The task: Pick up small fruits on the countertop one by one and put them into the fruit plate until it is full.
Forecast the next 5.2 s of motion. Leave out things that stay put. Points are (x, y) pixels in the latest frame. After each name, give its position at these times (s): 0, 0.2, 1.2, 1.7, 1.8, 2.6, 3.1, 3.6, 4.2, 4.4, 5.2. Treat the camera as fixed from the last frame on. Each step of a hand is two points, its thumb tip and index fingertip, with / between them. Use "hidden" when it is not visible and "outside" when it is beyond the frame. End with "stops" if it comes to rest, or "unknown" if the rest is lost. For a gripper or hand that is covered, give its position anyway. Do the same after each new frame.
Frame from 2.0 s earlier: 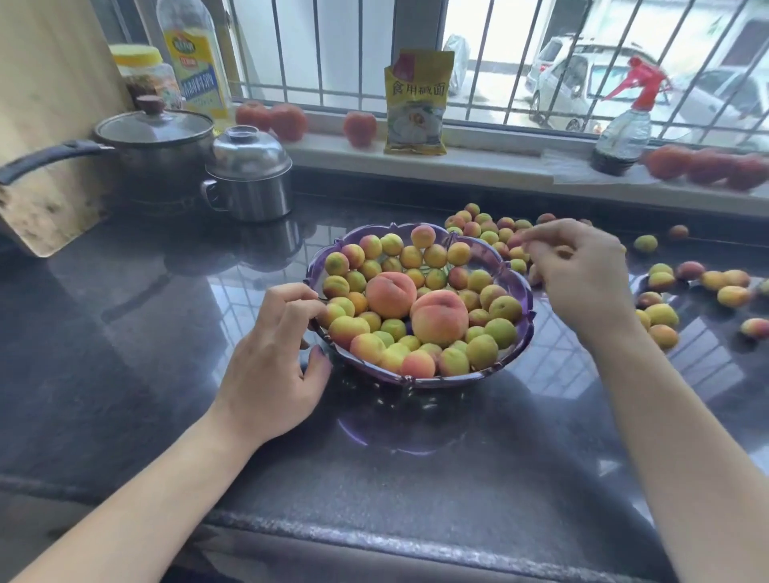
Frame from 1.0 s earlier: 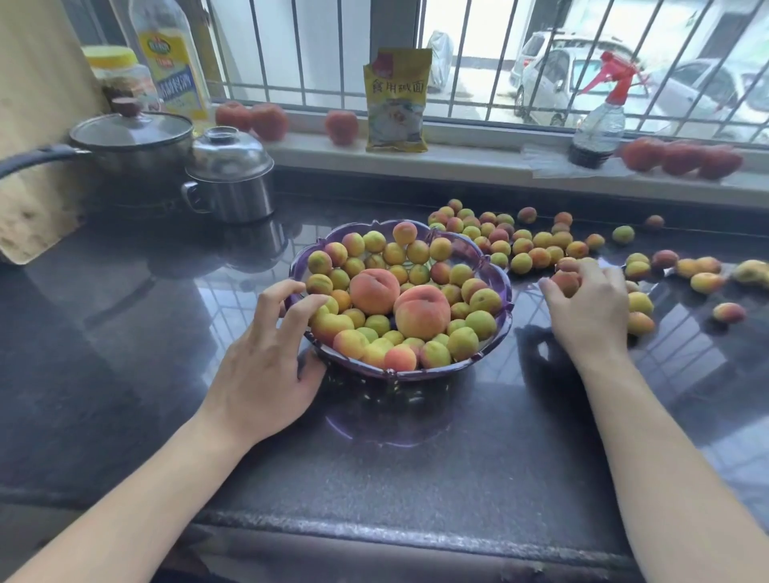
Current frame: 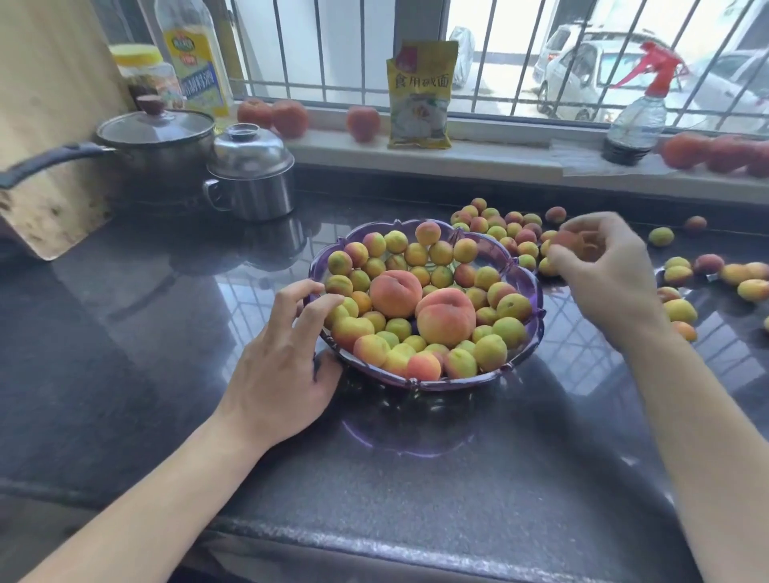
purple fruit plate: (427, 305) (427, 305) (427, 305) (427, 305) (427, 305) (427, 305) (427, 305) (427, 305) (403, 307) (339, 295) (338, 290)
small orange-red fruit: (565, 245) (486, 211) (436, 279) stops
small yellow-green fruit: hidden hidden hidden hidden hidden (489, 232) (458, 281) (364, 255) stops
left hand: (327, 355)/(338, 301) (318, 346)/(327, 290) (321, 347)/(329, 283) (337, 340)/(332, 275) (337, 341)/(331, 277) (334, 340)/(329, 281) (330, 342)/(330, 280) (311, 342)/(333, 282) (322, 240)/(354, 254) (259, 238)/(282, 224) (239, 238)/(264, 233)
right hand: (549, 248)/(561, 230) (478, 222)/(469, 203) (425, 269)/(421, 273) (554, 243)/(541, 243) (531, 246)/(525, 247) (489, 240)/(469, 222) (466, 277)/(453, 274) (491, 243)/(478, 238) (475, 238)/(465, 244) (442, 215)/(429, 219) (443, 224)/(449, 211)

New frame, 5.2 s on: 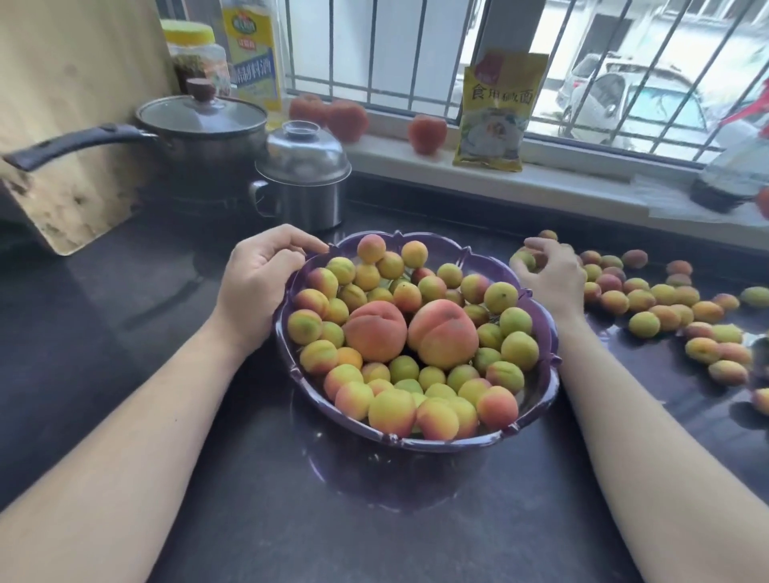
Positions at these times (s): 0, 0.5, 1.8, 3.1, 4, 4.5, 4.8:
small green fruit: (524, 260) (442, 233) (389, 283) stops
small yellow-pink fruit: hidden hidden hidden hidden (495, 210) (400, 265) (405, 268)
right hand: (519, 259)/(525, 245) (442, 251)/(426, 213) (372, 256)/(373, 259) (507, 274)/(508, 244) (488, 206)/(480, 188) (400, 263)/(379, 252) (423, 253)/(399, 241)

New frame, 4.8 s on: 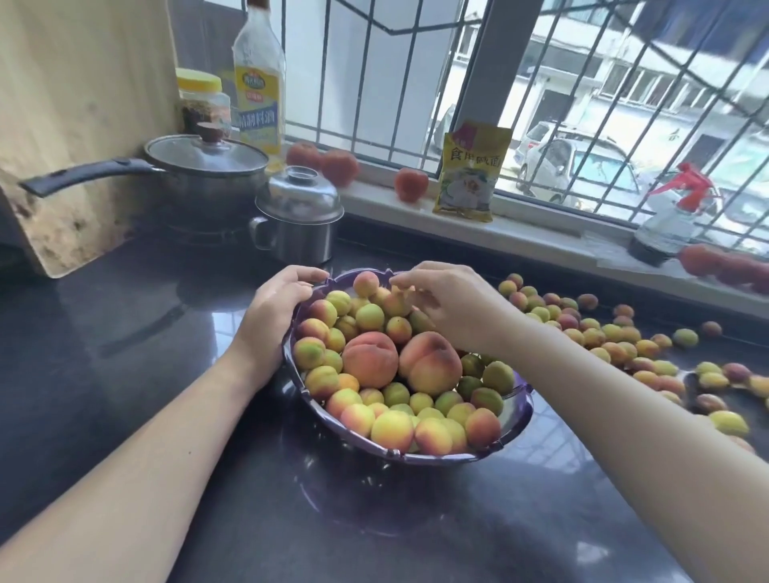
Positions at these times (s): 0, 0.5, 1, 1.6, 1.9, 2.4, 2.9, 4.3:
small yellow-pink fruit: (396, 303) (416, 307) stops
small yellow-green fruit: hidden hidden (598, 339) (585, 315) (476, 318) (463, 321) stops
left hand: (309, 291)/(330, 282) (330, 300)/(350, 290) (333, 302)/(349, 292) (333, 299)/(350, 296) (332, 302)/(350, 296) (332, 302)/(351, 296) (341, 312)/(369, 290) (340, 307)/(372, 291)
right hand: (414, 290)/(392, 279) (592, 364)/(581, 347) (590, 358)/(599, 353) (579, 310)/(588, 297) (474, 327)/(459, 299) (469, 322)/(450, 304) (550, 342)/(540, 324) (548, 289)/(554, 267)

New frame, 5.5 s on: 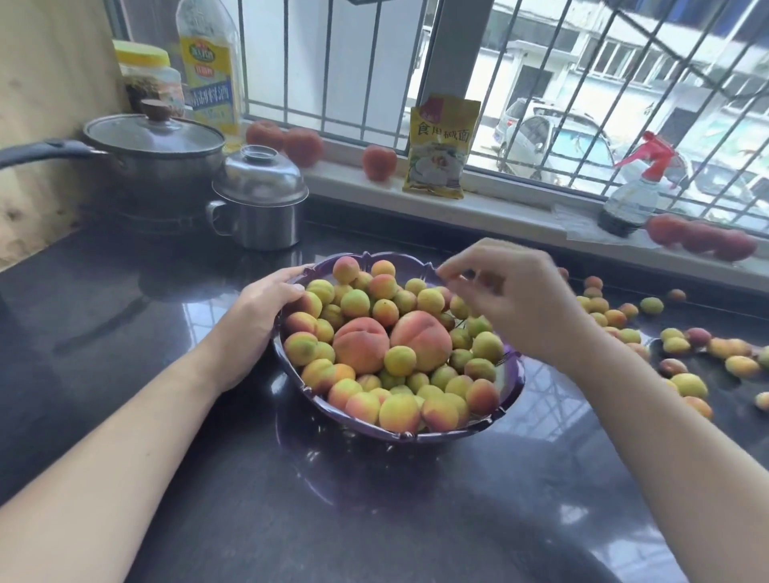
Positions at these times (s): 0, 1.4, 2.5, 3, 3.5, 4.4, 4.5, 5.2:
small green and red fruit: hidden hidden hidden hidden hidden (489, 246) (495, 241) (462, 340)
left hand: (300, 291)/(329, 272) (299, 290)/(324, 272) (300, 289)/(329, 273) (302, 290)/(330, 275) (282, 271)/(301, 242) (300, 278)/(326, 273) stops
right hand: (454, 281)/(441, 272) (492, 285)/(495, 275) (447, 321)/(442, 305) (456, 315)/(444, 303) (511, 287)/(499, 277) (485, 252)/(476, 237) (486, 249)/(479, 231) (454, 349)/(453, 330)

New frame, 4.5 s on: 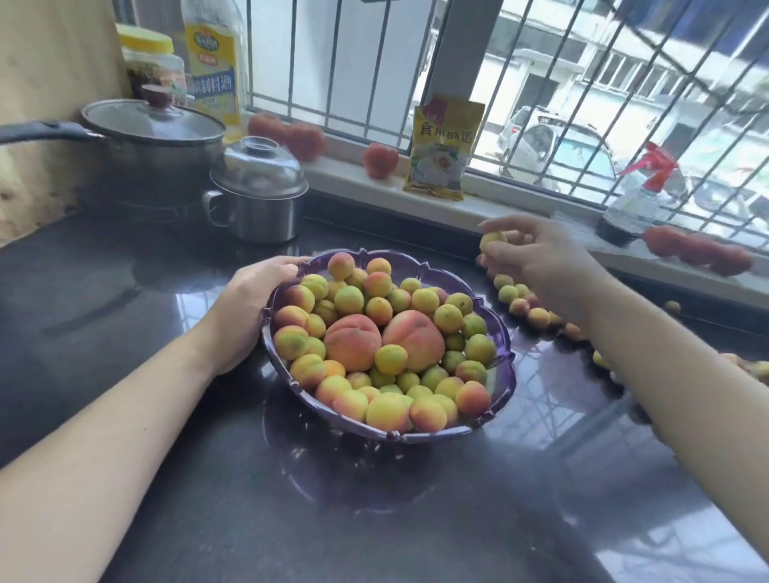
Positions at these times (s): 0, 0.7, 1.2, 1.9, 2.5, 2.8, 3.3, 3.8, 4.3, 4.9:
small green and red fruit: (491, 243) (453, 340) (446, 353) stops
small dark red fruit: hidden (483, 261) (483, 261) (478, 262) (475, 263) (519, 247) (424, 343) (415, 364) (419, 367) (421, 369)
right hand: (482, 251)/(476, 232) (446, 350)/(445, 331) (464, 333)/(470, 320) (473, 264)/(466, 261) (471, 271)/(469, 257) (505, 246)/(506, 237) (416, 351)/(413, 329) (400, 371)/(401, 359) (413, 365)/(421, 358) (439, 361)/(442, 344)

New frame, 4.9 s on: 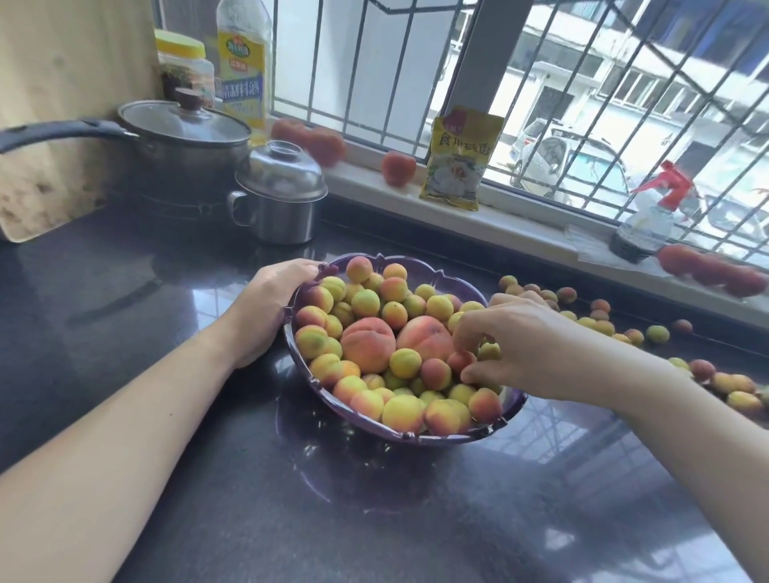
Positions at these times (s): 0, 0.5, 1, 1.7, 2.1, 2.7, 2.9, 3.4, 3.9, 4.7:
small green and red fruit: (461, 362) (461, 360) (471, 342) (461, 360) stops
small yellow-orange fruit: hidden hidden hidden hidden (549, 329) (554, 331) (556, 304) (410, 324) (403, 331) (402, 333)
left hand: (312, 271)/(336, 279) (313, 271)/(336, 281) (309, 271)/(333, 282) (316, 269)/(335, 282) (318, 268)/(336, 282) (318, 267)/(334, 283) (318, 269)/(336, 283) (315, 273)/(332, 282) (314, 275)/(333, 283) (308, 281)/(334, 260)
right hand: (453, 367)/(457, 350) (458, 353)/(456, 347) (461, 353)/(444, 341) (454, 370)/(447, 355) (548, 341)/(556, 330) (550, 325)/(556, 314) (551, 308)/(551, 291) (411, 337)/(399, 307) (401, 338)/(382, 312) (524, 331)/(526, 313)

